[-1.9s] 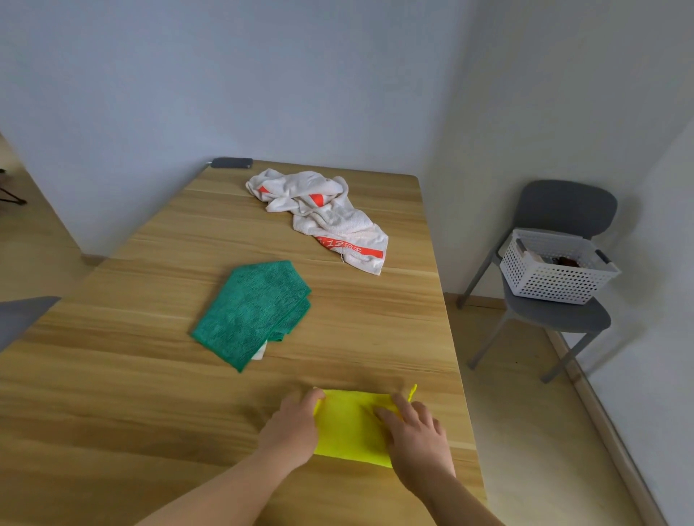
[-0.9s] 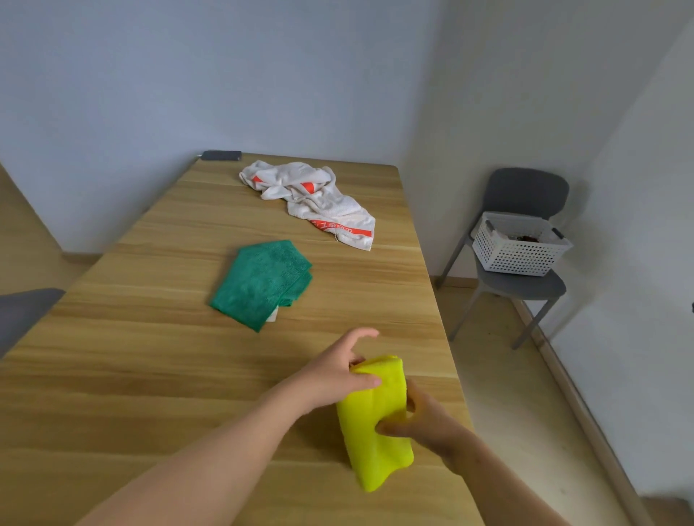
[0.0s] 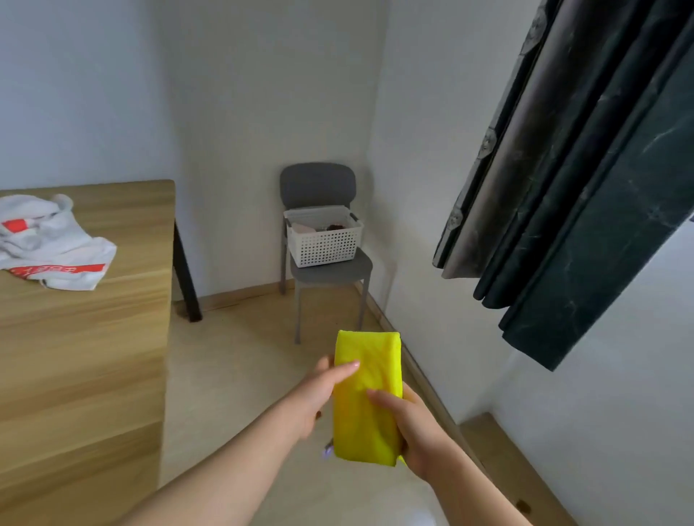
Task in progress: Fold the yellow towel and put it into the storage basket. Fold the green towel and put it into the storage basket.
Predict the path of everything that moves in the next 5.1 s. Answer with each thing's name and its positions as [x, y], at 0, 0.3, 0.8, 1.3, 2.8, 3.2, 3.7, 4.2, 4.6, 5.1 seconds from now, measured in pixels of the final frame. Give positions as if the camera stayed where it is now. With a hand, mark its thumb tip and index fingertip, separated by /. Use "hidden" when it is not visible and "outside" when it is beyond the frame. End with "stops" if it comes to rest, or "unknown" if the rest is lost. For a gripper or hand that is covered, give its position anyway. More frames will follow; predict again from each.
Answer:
yellow towel: [367, 397] [409, 370] [378, 296] [315, 232] [329, 239] [328, 231] stops
left hand: [365, 365]/[357, 363] [410, 332]/[418, 353] [376, 270]/[385, 284] [303, 209]/[301, 214] [305, 232]/[298, 233] [306, 222]/[304, 227] [286, 203]/[288, 201] [260, 232]/[264, 228] [219, 342]/[224, 336] outside
right hand: [360, 397]/[359, 382] [412, 367]/[401, 356] [392, 283]/[389, 286] [317, 222]/[320, 224] [333, 233]/[336, 231] [332, 225]/[332, 219] [321, 212]/[314, 209] [303, 240]/[294, 234] [278, 343]/[269, 340] [83, 428]/[64, 432]

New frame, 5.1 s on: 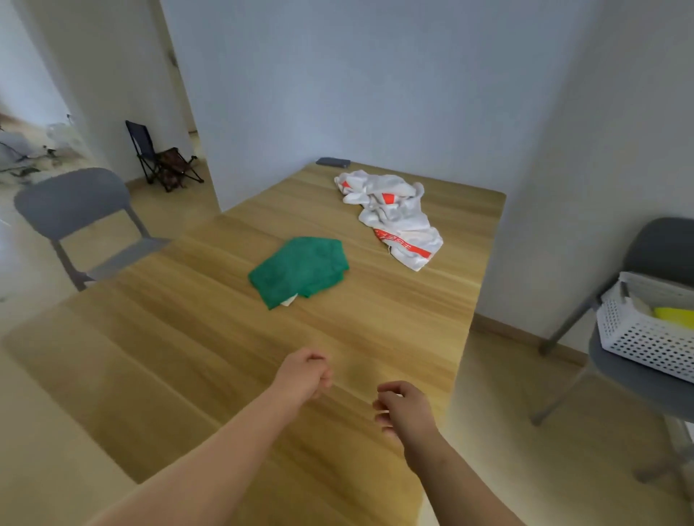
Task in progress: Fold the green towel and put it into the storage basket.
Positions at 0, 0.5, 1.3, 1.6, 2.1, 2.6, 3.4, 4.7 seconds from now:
green towel: [300, 269] [300, 269] [322, 337] [320, 344] [349, 336] [348, 257] [366, 346] [365, 356]
left hand: [326, 360]/[333, 358] [276, 304]/[295, 289] [297, 333]/[297, 332] [313, 346]/[324, 321] [316, 245]/[323, 244] [308, 157]/[310, 154] [289, 325]/[295, 305] [255, 320]/[278, 289]
right hand: [386, 400]/[376, 393] [316, 344]/[329, 342] [300, 360]/[314, 328] [329, 349]/[325, 341] [344, 251]/[339, 256] [364, 183]/[362, 188] [313, 374]/[327, 351] [319, 389]/[334, 367]

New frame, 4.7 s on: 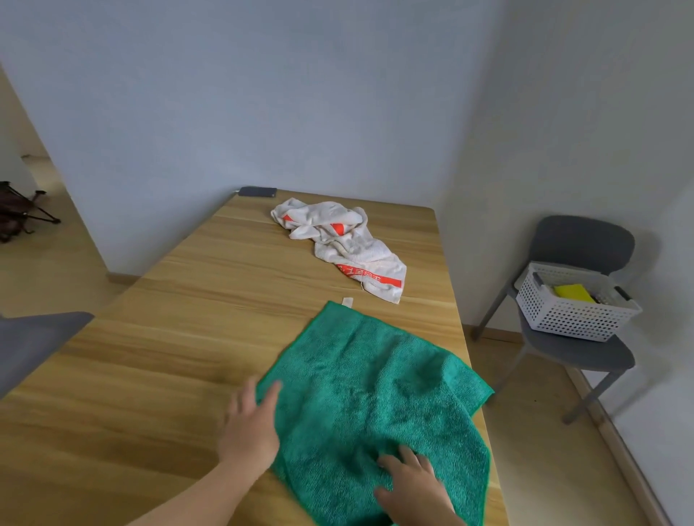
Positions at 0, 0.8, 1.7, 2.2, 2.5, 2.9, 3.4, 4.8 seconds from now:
green towel: [374, 410] [332, 384] [344, 400] [347, 386] [356, 370] [359, 347] [359, 357] [358, 458]
left hand: [264, 423]/[280, 372] [291, 447]/[285, 403] [263, 460]/[282, 449] [256, 414]/[269, 408] [270, 387]/[279, 374] [309, 305]/[311, 289] [334, 379]/[335, 350] [320, 405]/[332, 390]
right hand: [374, 484]/[373, 446] [377, 448]/[354, 410] [400, 496]/[395, 489] [417, 474]/[417, 468] [436, 401]/[426, 397] [426, 334]/[429, 318] [375, 382]/[377, 362] [426, 426]/[415, 408]

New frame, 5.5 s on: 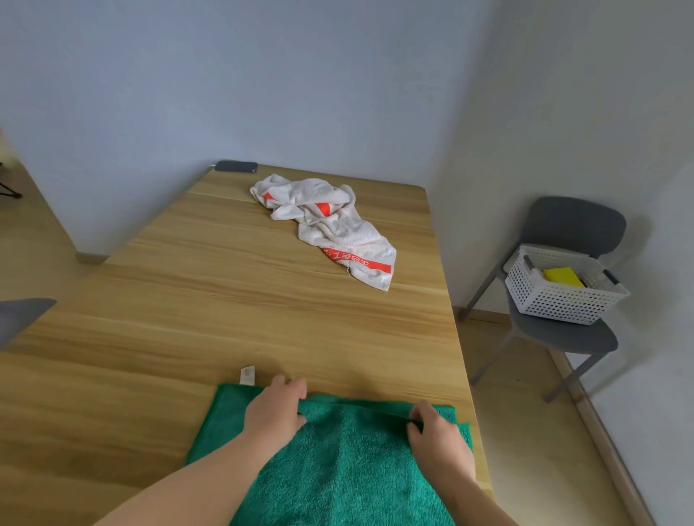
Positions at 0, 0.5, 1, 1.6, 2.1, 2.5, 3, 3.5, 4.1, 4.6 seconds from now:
green towel: [342, 461] [337, 460] [332, 456] [331, 455] [326, 443] [325, 431] [339, 428] [300, 423] [282, 425] [275, 424]
left hand: [305, 410]/[303, 395] [300, 406]/[298, 401] [284, 405]/[286, 365] [301, 452]/[285, 396] [338, 474]/[327, 419] [340, 459]/[326, 405] [340, 467]/[338, 416] [292, 355]/[316, 379] [254, 404]/[248, 400] [226, 407]/[227, 407]
right hand: [413, 418]/[409, 418] [420, 430]/[412, 431] [399, 415]/[404, 383] [440, 461]/[445, 429] [443, 483]/[463, 448] [471, 489]/[468, 494] [454, 479]/[461, 481] [314, 407]/[315, 399] [317, 441]/[349, 417] [306, 447]/[313, 449]

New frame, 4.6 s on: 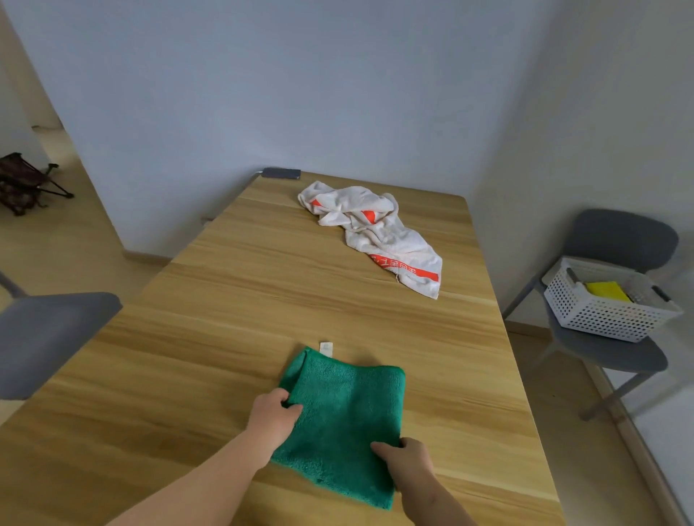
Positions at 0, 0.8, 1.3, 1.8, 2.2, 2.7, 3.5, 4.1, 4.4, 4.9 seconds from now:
green towel: [343, 423] [392, 441] [413, 445] [430, 446] [432, 442] [398, 438] [418, 437] [445, 446] [434, 450] [593, 504]
left hand: [297, 403]/[296, 404] [333, 422]/[332, 400] [361, 437]/[379, 390] [432, 495]/[435, 441] [446, 455]/[442, 440] [375, 419]/[375, 422] [401, 422]/[397, 427] [419, 420]/[412, 402] [412, 409]/[368, 408] [580, 447]/[532, 427]
right hand: [374, 447]/[379, 449] [440, 464]/[454, 476] [462, 468]/[466, 470] [469, 496]/[483, 495] [472, 470]/[472, 461] [416, 456]/[407, 447] [417, 455]/[412, 448] [462, 430]/[453, 427] [475, 464]/[477, 453] outside

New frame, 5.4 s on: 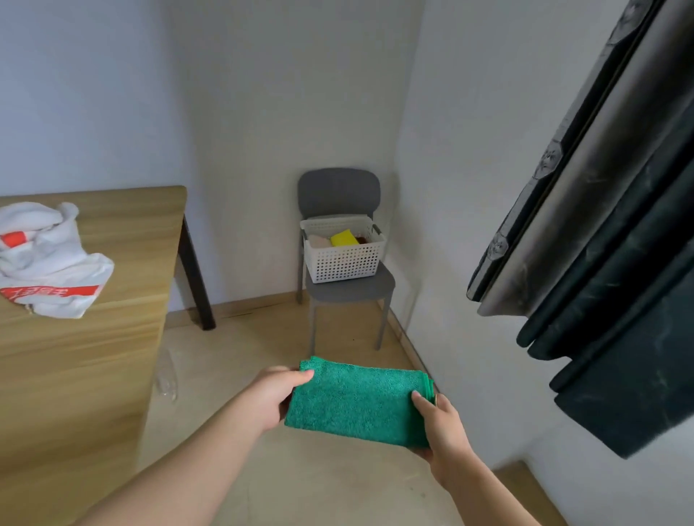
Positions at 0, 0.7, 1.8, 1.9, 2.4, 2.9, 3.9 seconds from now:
green towel: [359, 403] [350, 214] [346, 198] [352, 208] [363, 227] [360, 219] [356, 227]
left hand: [317, 379]/[311, 380] [323, 213]/[322, 220] [322, 214]/[321, 219] [325, 216]/[326, 219] [345, 223]/[346, 223] [350, 229]/[350, 233] [357, 245]/[352, 245]
right hand: [412, 396]/[408, 399] [373, 234]/[374, 229] [360, 215]/[359, 212] [366, 219]/[366, 218] [374, 237]/[378, 242] [371, 241]/[370, 239] [359, 235]/[354, 231]

